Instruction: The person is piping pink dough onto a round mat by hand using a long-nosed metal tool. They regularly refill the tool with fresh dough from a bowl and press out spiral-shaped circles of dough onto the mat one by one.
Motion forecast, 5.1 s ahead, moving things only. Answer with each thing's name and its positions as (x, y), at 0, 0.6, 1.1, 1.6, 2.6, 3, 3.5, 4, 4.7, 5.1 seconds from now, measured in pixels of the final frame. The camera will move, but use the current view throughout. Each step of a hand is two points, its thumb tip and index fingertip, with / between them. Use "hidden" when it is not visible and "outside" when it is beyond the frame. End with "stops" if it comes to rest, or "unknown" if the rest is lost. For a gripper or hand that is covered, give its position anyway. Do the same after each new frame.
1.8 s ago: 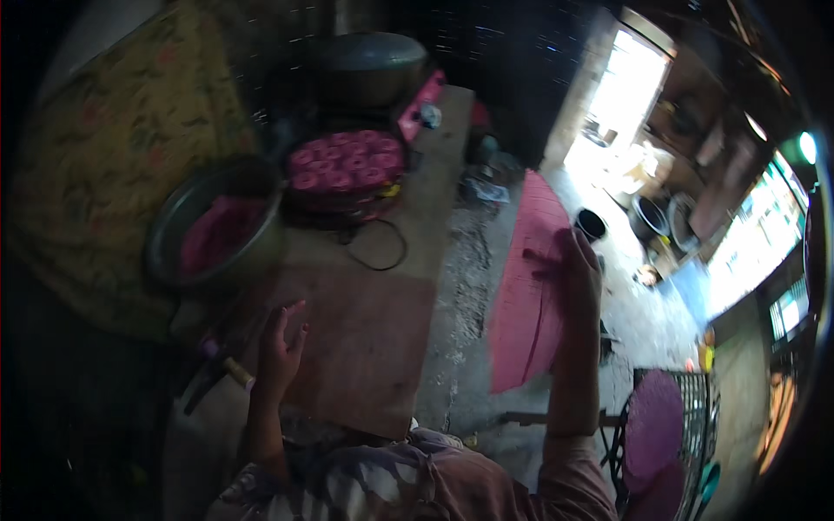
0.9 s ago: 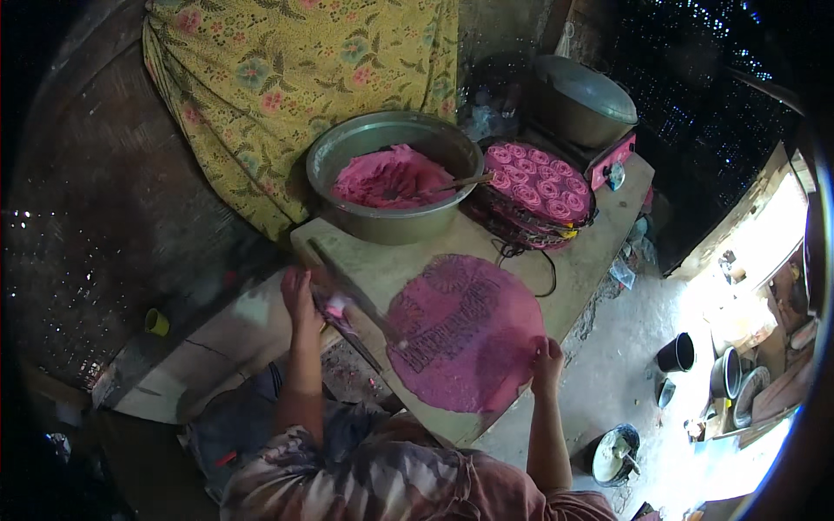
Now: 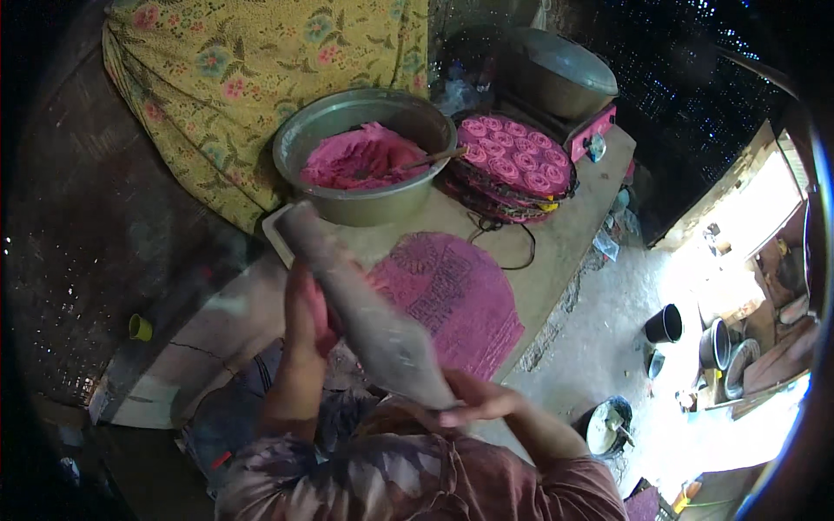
wooden press half with brass barrel: (365, 341) (500, 355) (479, 357) (480, 357) (436, 356) (432, 362) (430, 361) (401, 338) (379, 331) (371, 330)
wooden press half with plunger: (375, 326) (535, 339) (499, 337) (499, 337) (441, 339) (434, 350) (433, 351) (404, 328) (382, 317) (375, 314)
left hand: (299, 246)/(332, 238) (465, 235)/(499, 249) (433, 238)/(457, 249) (428, 234)/(455, 249) (369, 254)/(391, 264) (357, 255)/(378, 265) (354, 263)/(374, 271) (315, 232)/(338, 247) (304, 240)/(317, 250) (290, 244)/(305, 253)
right hand: (443, 422)/(418, 369) (576, 379)/(527, 406) (550, 381)/(521, 402) (552, 386)/(525, 408) (502, 362)/(483, 397) (507, 369)/(503, 407) (501, 369)/(501, 403) (472, 340)/(469, 378) (451, 321)/(472, 362) (438, 324)/(455, 365)

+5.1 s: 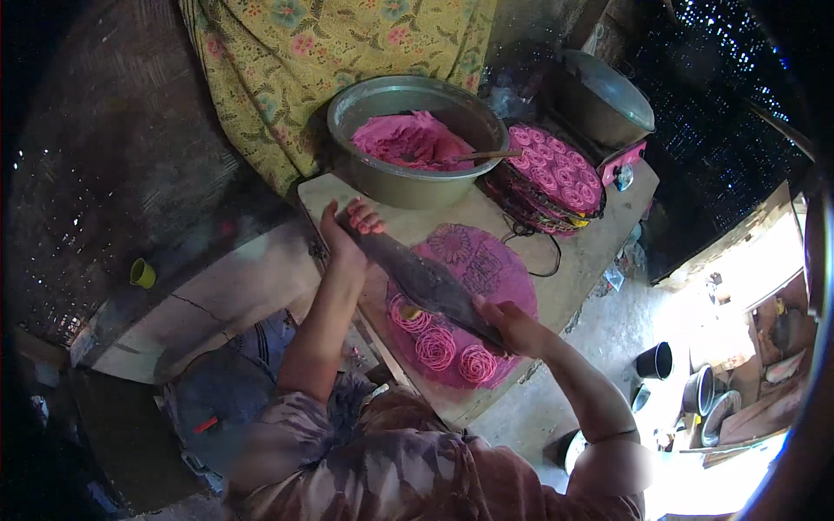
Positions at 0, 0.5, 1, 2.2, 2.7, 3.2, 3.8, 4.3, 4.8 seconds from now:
wooden press half with brass barrel: (422, 293) (399, 282) (393, 351) (209, 146) (255, 198) (264, 210) (374, 173) (467, 224) (440, 215)
wooden press half with plunger: (425, 279) (403, 270) (404, 332) (383, 113) (337, 208) stops
wooden dough spatula: (477, 155) (477, 155) (477, 155) hidden (459, 129) (443, 155) (543, 156) (513, 231) (484, 224)
left hand: (333, 199)/(349, 210) (318, 194)/(332, 211) (452, 353)/(455, 316) (220, 151)/(228, 116) (250, 188)/(250, 172) (298, 188)/(274, 165) (371, 179)/(366, 164) (480, 236)/(467, 210) (451, 225)/(443, 197)
right hand: (479, 299)/(485, 343) (452, 294)/(459, 317) (502, 336)/(513, 331) (509, 70)/(465, 67) (485, 140)/(489, 137) (464, 174)/(461, 172) (610, 155)/(592, 150) (545, 270)/(529, 236) (531, 269)/(519, 230)

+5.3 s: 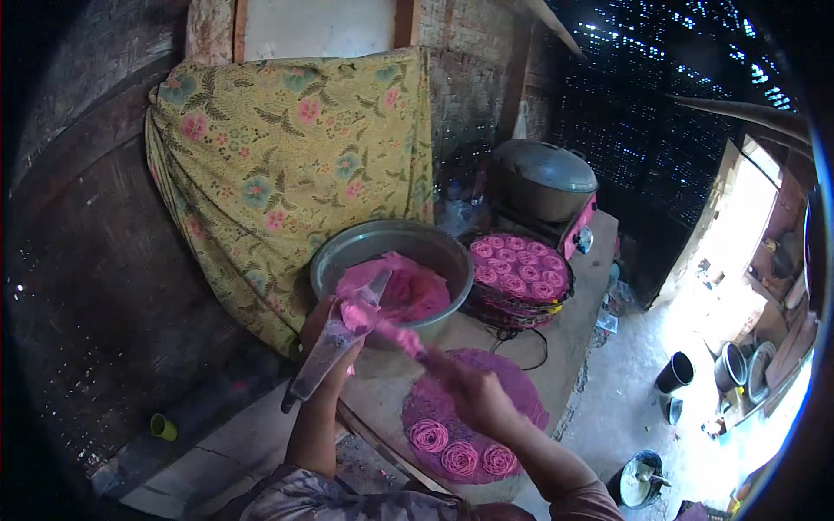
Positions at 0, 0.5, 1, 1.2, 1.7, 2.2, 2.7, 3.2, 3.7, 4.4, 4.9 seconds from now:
wooden press half with brass barrel: (348, 322) (300, 319) (346, 310) (419, 336) (526, 405) (575, 404) (556, 419) (549, 414) (546, 412) (522, 403) (508, 407)
wooden press half with plunger: (347, 397) (347, 397) (433, 384) (535, 400) (605, 385) (639, 406) (589, 392) (576, 383) (573, 382) (546, 371) (526, 376)
wooden dough spatula: (404, 341) (395, 267) (443, 304) stops
left hand: (375, 320)/(355, 305) (329, 321)/(310, 306) (360, 311)/(372, 298) (450, 345)/(452, 333) (544, 436)/(550, 422) (582, 403)/(609, 364) (548, 329)/(573, 336) (524, 324)/(550, 332) (523, 325)/(545, 332) (494, 311)/(518, 319) (474, 319)/(491, 326)
right hand: (448, 386)/(430, 347) (434, 295)/(426, 287) (469, 359)/(404, 383) (568, 391)/(522, 399) (562, 444)/(618, 379) (649, 460)/(566, 463) (608, 431)/(567, 452) (593, 434)/(572, 451) (594, 432)/(574, 451) (576, 413)/(543, 438) (561, 420)/(538, 446)

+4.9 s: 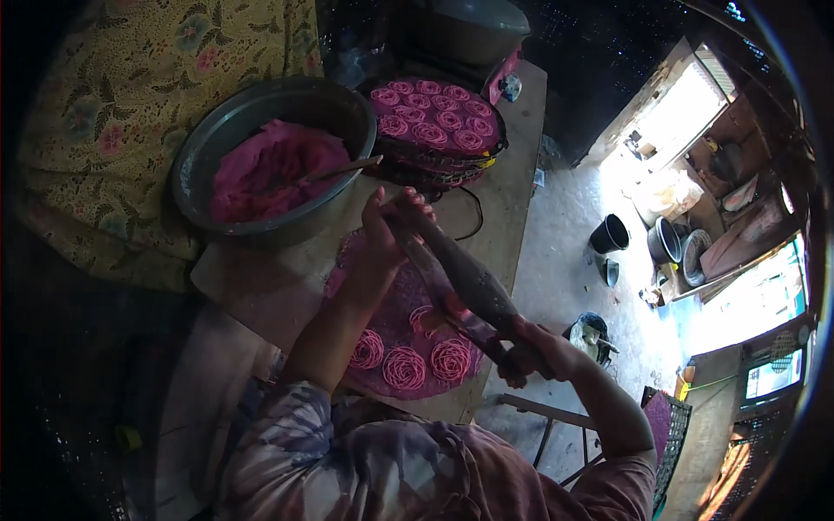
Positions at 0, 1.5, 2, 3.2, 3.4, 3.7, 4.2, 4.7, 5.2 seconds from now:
wooden press half with brass barrel: (448, 302) (480, 254) (485, 247) (443, 259) (445, 262) (455, 247) (458, 257) (452, 252) (443, 250)
wooden press half with plunger: (474, 281) (490, 240) (495, 235) (452, 246) (454, 251) (462, 238) (466, 248) (460, 242) (449, 240)
left hand: (382, 185)/(407, 192) (418, 161)/(431, 169) (416, 153)/(430, 162) (378, 168)/(390, 169) (383, 168)/(390, 172) (389, 154)/(397, 158) (400, 166)/(400, 178) (380, 166)/(374, 181) (367, 169)/(363, 182)
right hand: (520, 316)/(494, 347) (531, 262)/(520, 301) (537, 253)/(526, 290) (493, 261)/(484, 300) (495, 271)/(488, 312) (508, 259)/(499, 298) (509, 269)/(506, 309) (499, 244)/(460, 257) (457, 266)/(444, 265)

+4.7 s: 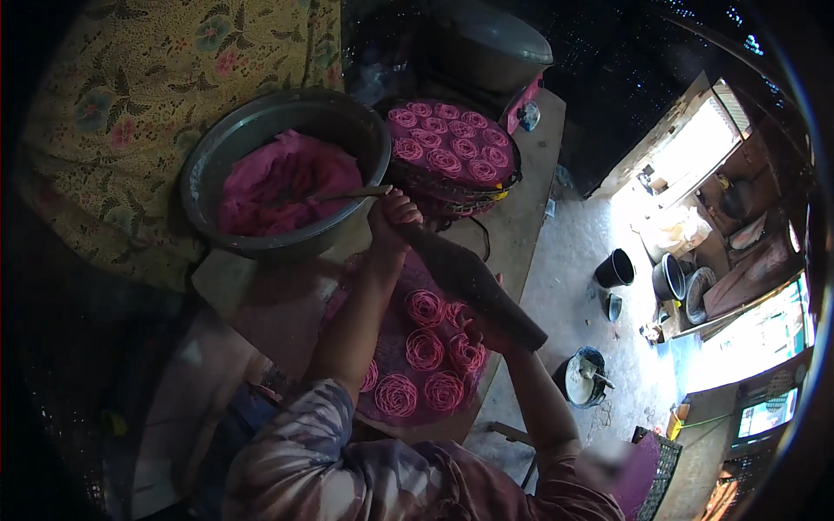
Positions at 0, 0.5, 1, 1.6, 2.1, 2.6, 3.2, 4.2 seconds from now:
wooden press half with brass barrel: (455, 284) (446, 281) (393, 383) (263, 395) (261, 398) (254, 406) (267, 437) (421, 510)
wooden press half with plunger: (464, 275) (454, 272) (399, 375) (270, 417) (270, 419) (262, 426) (281, 458) (392, 496)
left hand: (391, 190)/(383, 205) (378, 193)/(372, 206) (310, 219)/(297, 265) (105, 322)/(124, 377) (109, 327)/(129, 381) (107, 340)/(130, 392) (114, 378)/(143, 428) outside/(428, 514)
right hand: (503, 279)/(462, 289) (459, 298)/(446, 295) (433, 300)/(426, 292) (443, 332)/(437, 327) (436, 331)/(441, 326) (439, 328)/(438, 327) (442, 363)/(446, 348) (461, 487)/(463, 514)

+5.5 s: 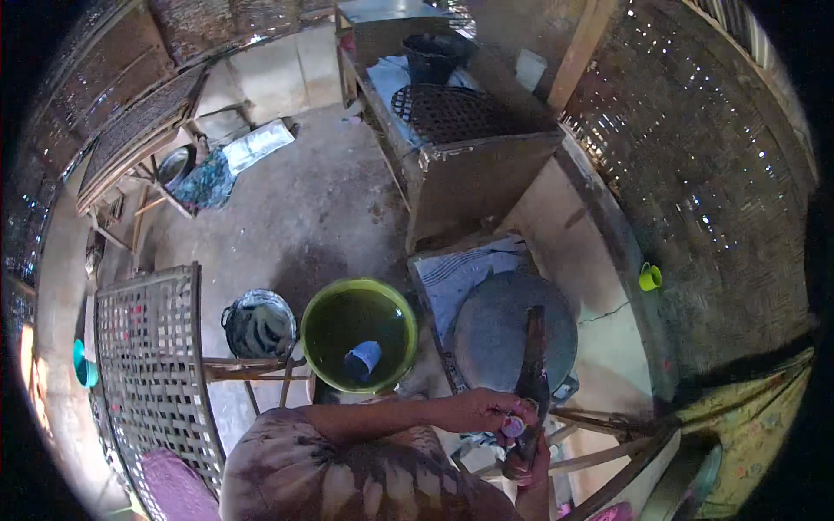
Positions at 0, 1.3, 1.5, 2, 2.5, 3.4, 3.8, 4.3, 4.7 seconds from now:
wooden press half with brass barrel: (528, 406) (564, 259) (610, 248) (640, 155) (651, 189) outside (579, 504) outside outside
wooden press half with plunger: (534, 386) (574, 247) (620, 241) (650, 148) (668, 183) outside (585, 513) outside outside
thin small stick: hidden hidden hidden hidden hidden hidden (627, 482) outside outside
left hand: (510, 426)/(529, 419) (457, 97)/(458, 98) (399, 54)/(395, 52) (431, 71)/(432, 66) (424, 44)/(431, 40) (559, 164)/(561, 164) (565, 503)/(602, 490) outside outside
right hand: (546, 429)/(517, 440) (565, 302)/(541, 285) (588, 291)/(573, 275) (587, 167)/(571, 173) (606, 207)/(591, 197) outside outside outside outside

